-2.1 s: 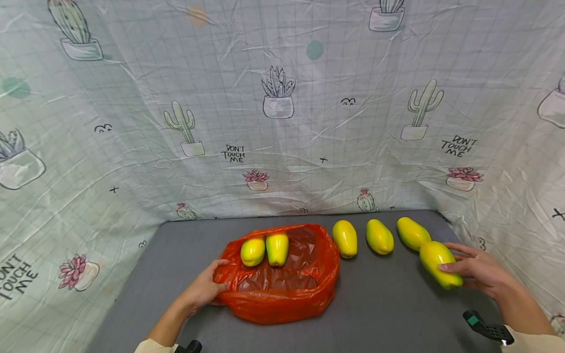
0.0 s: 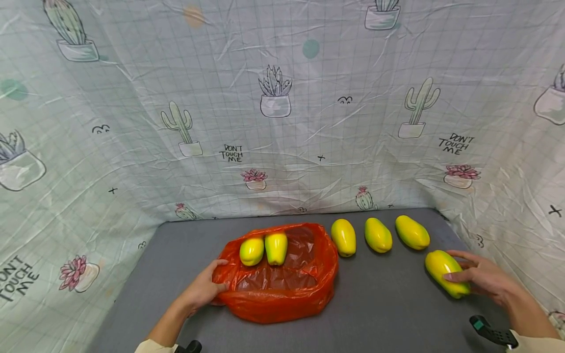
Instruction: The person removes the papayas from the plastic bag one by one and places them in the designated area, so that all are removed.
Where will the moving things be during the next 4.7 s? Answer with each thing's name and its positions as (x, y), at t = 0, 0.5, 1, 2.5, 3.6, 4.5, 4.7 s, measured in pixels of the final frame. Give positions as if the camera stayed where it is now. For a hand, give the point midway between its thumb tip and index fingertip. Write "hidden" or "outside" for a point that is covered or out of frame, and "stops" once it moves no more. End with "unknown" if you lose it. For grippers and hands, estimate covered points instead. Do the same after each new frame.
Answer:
yellow-green papaya: (447, 274) (438, 276) (432, 277) stops
right hand: (445, 264) (451, 254) (439, 249) (359, 248) (319, 245) (285, 245) (279, 243)

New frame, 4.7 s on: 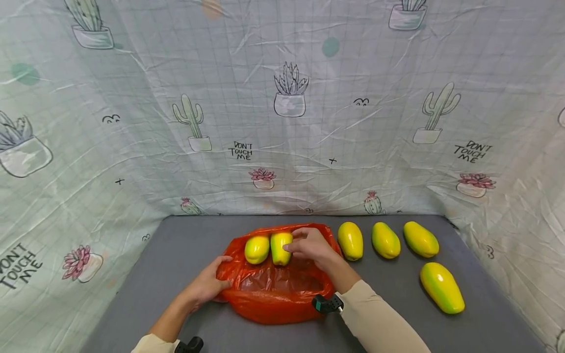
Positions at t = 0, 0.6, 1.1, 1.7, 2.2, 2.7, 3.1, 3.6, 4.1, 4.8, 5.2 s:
yellow-green papaya: (281, 248) (280, 247) (280, 248) (288, 249) (304, 250) (326, 254) (338, 257) (357, 261) (373, 263) (392, 265) (400, 267)
right hand: (286, 242) (280, 238) (278, 240) (284, 239) (301, 240) (322, 243) (336, 245) (353, 250) (369, 251) (390, 252) (396, 255)

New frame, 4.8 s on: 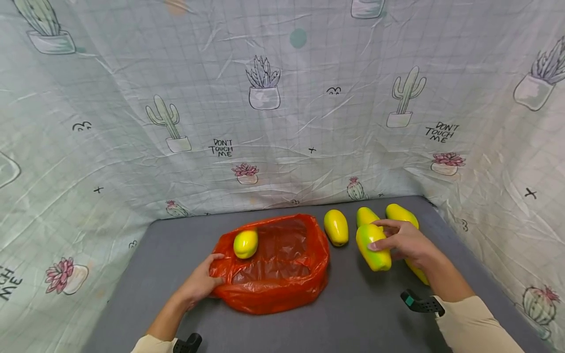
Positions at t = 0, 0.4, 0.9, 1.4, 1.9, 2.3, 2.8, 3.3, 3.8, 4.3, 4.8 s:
yellow-green papaya: (373, 247) (380, 248) (387, 250) (389, 253) (385, 257) (385, 258) (384, 260) (385, 261) stops
right hand: (371, 235) (377, 237) (382, 240) (385, 244) (381, 249) stops

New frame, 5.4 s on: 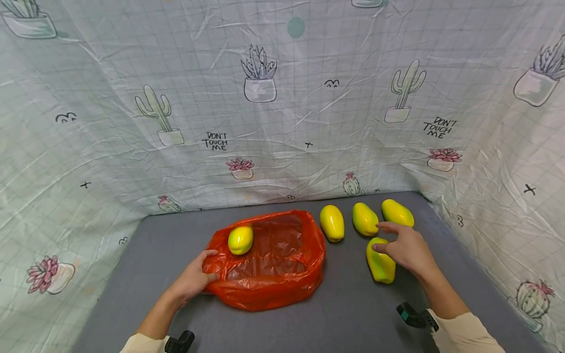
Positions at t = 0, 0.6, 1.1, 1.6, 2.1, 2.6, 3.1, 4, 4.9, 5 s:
yellow-green papaya: (380, 261) (364, 268) (374, 263) (382, 258) stops
right hand: (375, 238) (358, 250) (367, 249) (376, 243) (377, 244) (374, 235) (345, 235) (292, 238) (255, 232) (252, 231)

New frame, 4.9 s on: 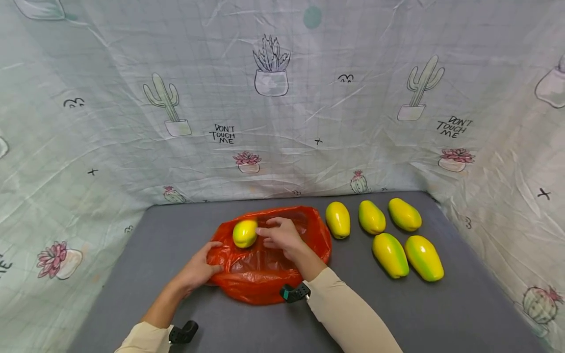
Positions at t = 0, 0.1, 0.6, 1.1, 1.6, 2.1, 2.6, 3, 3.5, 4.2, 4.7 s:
yellow-green papaya: (245, 233) (245, 233) (244, 233) (243, 235) (243, 236) (247, 237) (258, 236) (269, 239) (287, 244) (309, 249) (324, 250)
right hand: (260, 227) (257, 226) (249, 224) (247, 228) (244, 231) (246, 234) (258, 231) (271, 234) (290, 237) (314, 242) (329, 243)

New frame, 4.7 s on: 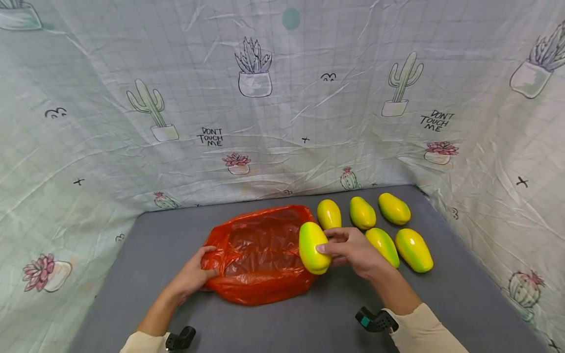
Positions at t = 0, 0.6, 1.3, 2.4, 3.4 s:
yellow-green papaya: (314, 248) (331, 247) (346, 248) (345, 257) (344, 259)
right hand: (318, 240) (335, 240) (348, 241) (345, 251) (342, 252)

